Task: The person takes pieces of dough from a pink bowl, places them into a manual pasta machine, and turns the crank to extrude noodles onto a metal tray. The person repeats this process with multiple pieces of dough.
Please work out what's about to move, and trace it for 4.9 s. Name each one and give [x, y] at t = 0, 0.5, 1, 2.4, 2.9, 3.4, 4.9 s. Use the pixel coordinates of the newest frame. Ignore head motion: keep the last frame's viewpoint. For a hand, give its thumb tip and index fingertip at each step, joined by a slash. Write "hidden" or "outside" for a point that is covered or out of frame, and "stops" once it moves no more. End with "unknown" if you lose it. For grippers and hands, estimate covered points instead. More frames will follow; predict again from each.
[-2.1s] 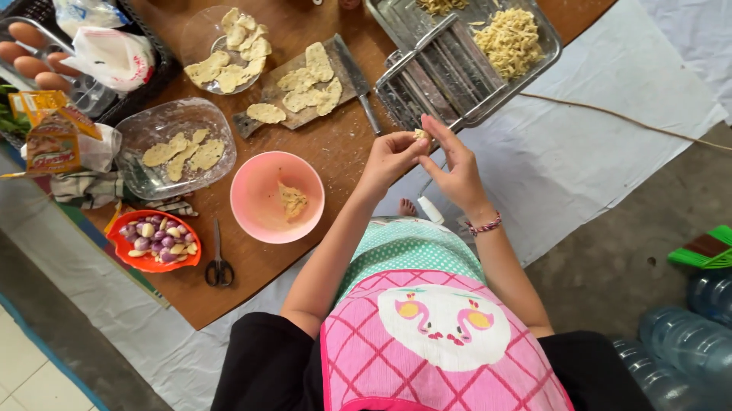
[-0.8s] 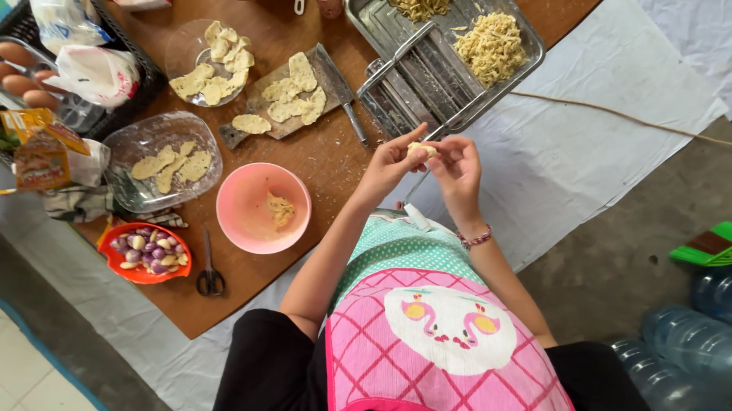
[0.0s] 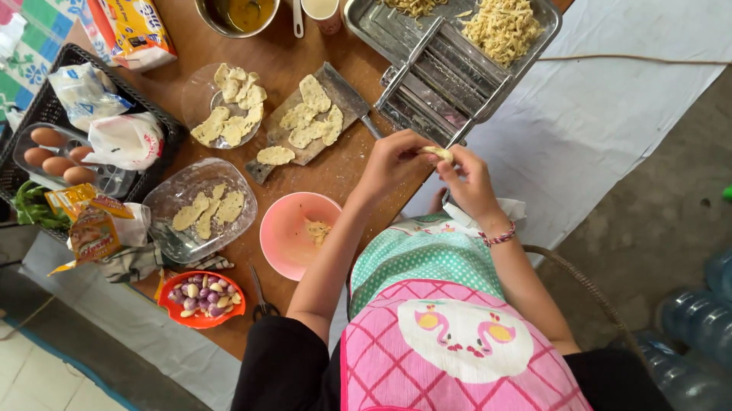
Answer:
metal crank with white handle: [456, 213] [456, 213] [463, 215] [535, 139] [451, 205] [527, 150] [492, 159]
small dough piece: [438, 153] [433, 122] [429, 99] [412, 107] [412, 107] [412, 107] [388, 148]
left hand: [438, 154]/[438, 144] [423, 108]/[429, 103] [421, 114]/[430, 108] [396, 118]/[405, 118] [418, 124]/[412, 120] [408, 134]/[405, 124] [394, 139]/[395, 140]
right hand: [437, 160]/[438, 166] [481, 150]/[468, 159] [452, 217]/[459, 222] [536, 135]/[539, 146] [438, 210]/[445, 216] [510, 156]/[521, 157] [482, 163]/[505, 150]

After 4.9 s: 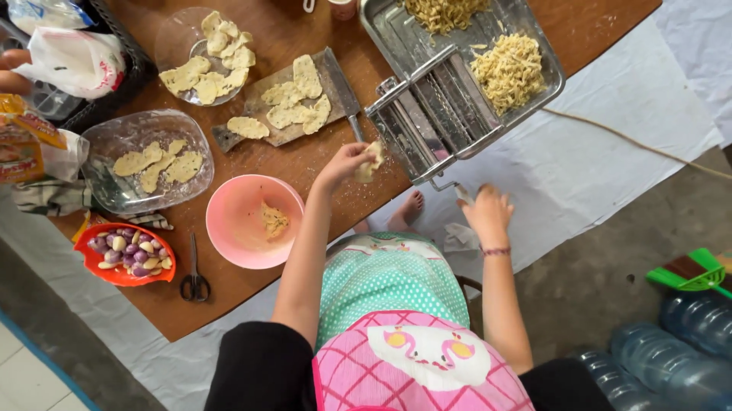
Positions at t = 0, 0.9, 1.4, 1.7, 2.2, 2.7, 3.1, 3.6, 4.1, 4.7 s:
small dough piece: [369, 161] [312, 185] [268, 159] [206, 92] [180, 43] [185, 61] [185, 61] hidden hidden hidden
crumbly dough lump: [273, 219] [273, 219] [273, 219] [273, 219] [273, 219] [273, 219] [271, 216] [251, 211] [267, 211] [263, 210]
left hand: [377, 155]/[378, 155] [306, 209]/[309, 174] [254, 185]/[252, 165] [213, 189]/[222, 178] [161, 217]/[190, 204] [246, 216]/[224, 193] [268, 217]/[260, 214] [237, 224]/[207, 197] [243, 217]/[238, 213] [256, 216]/[251, 213]
right hand: [454, 201]/[480, 194] [307, 177]/[311, 176] [244, 155]/[250, 137] [191, 101]/[190, 84] [169, 25]/[163, 25] [160, 107]/[153, 107] [243, 222]/[235, 206] [232, 224]/[229, 210] [252, 193]/[249, 193] [248, 204]/[249, 206]

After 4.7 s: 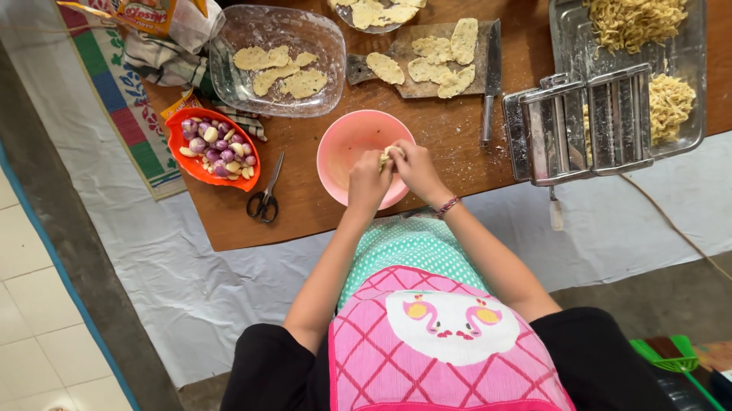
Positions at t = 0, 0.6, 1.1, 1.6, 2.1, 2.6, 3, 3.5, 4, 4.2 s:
small dough piece: [395, 152] [471, 165] [515, 189] [543, 210] [574, 233] [581, 208] [588, 189] [582, 199] [569, 139] [565, 133]
crumbly dough lump: [383, 161] [374, 158] [365, 143] stops
left hand: [391, 165]/[386, 159] [380, 170]/[377, 157] [510, 177]/[508, 174] [582, 225]/[578, 208] [591, 231]/[587, 227] [596, 218]/[594, 204] [609, 185]/[612, 178] [588, 209]/[590, 200] [574, 146]/[571, 144] [555, 138]/[557, 148]
right hand: [390, 150]/[388, 152] [482, 140]/[468, 150] [518, 191]/[512, 179] [555, 223]/[563, 204] [589, 239]/[590, 226] [582, 216]/[591, 199] [587, 199]/[607, 183] [592, 201]/[588, 208] [564, 220]/[578, 213] [555, 216]/[576, 207]

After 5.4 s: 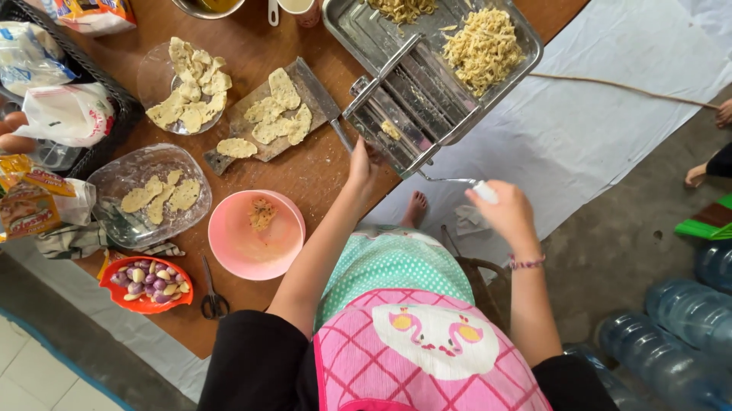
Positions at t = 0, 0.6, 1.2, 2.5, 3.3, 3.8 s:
metal crank with white handle: [485, 192] [448, 181] [431, 231] [406, 228] stops
small dough piece: [390, 130] [390, 130] [390, 130] [262, 181] [146, 188] [157, 185]
left hand: [363, 131]/[374, 142] [372, 128]/[385, 131] [382, 136]/[385, 132] [237, 190]/[239, 177] [149, 261]/[158, 253] [233, 234]/[231, 223]
right hand: [468, 194]/[480, 196] [439, 183]/[450, 183] [413, 242]/[423, 241] [253, 179]/[261, 176] [128, 181]/[115, 179] [238, 232]/[225, 233]

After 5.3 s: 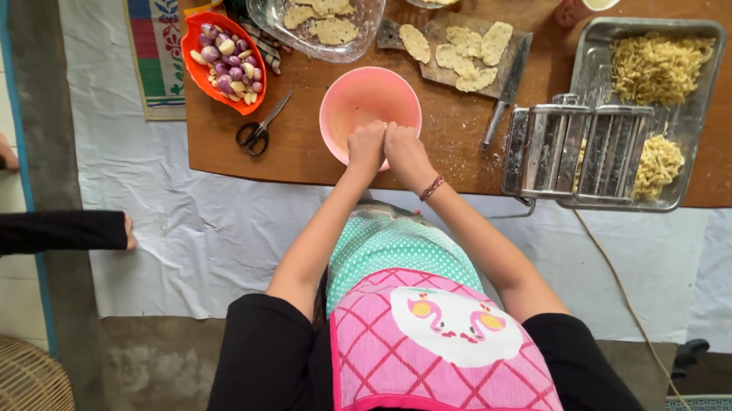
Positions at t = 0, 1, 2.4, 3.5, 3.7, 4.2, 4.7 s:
metal crank with white handle: [489, 219] [489, 219] [489, 219] [498, 221] [488, 230] [546, 228] [527, 248]
small dough piece: hidden [443, 128] [564, 140] [583, 131] stops
left hand: [380, 135]/[377, 137] [387, 131]/[371, 116] [559, 141]/[568, 137] [529, 123]/[524, 137] [537, 116]/[541, 130] [527, 123]/[529, 139] [509, 136]/[509, 139]
right hand: [395, 141]/[394, 142] [451, 115]/[438, 122] [584, 212]/[572, 214] [487, 215]/[488, 222] [468, 222]/[464, 233] [537, 225]/[536, 231] [498, 243]/[499, 254]

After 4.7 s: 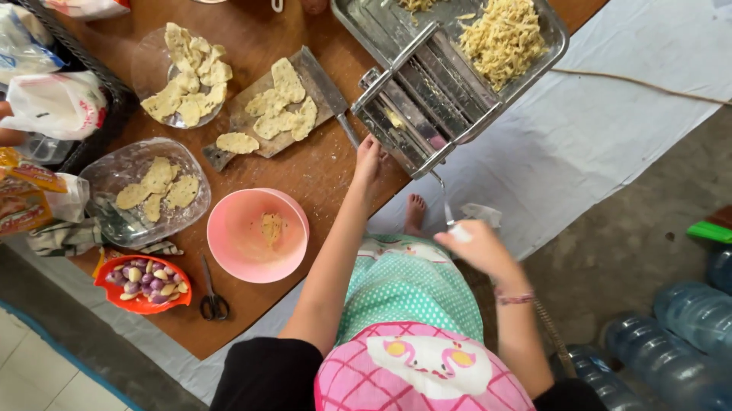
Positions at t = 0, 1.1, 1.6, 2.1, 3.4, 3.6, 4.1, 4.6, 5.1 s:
pink plastic bowl: [257, 235] [257, 235] [257, 235] [257, 235] [257, 235] [260, 228] [275, 228] [280, 220] [284, 217]
small dough piece: [393, 118] [341, 176] [244, 264] [139, 191] [129, 186] stops
left hand: [381, 132]/[385, 132] [331, 171]/[332, 163] [238, 263]/[242, 249] [159, 299]/[168, 288] [186, 256]/[202, 247] [194, 248]/[186, 241] [207, 252]/[205, 251] [220, 250]/[210, 244] [222, 250]/[215, 240]
right hand: [440, 239]/[451, 245] [442, 195]/[461, 160] [253, 274]/[256, 269] [146, 185]/[149, 194] [263, 242]/[254, 231] [242, 238]/[234, 217] [240, 257]/[244, 245] [233, 261]/[236, 261] [278, 237]/[280, 234]

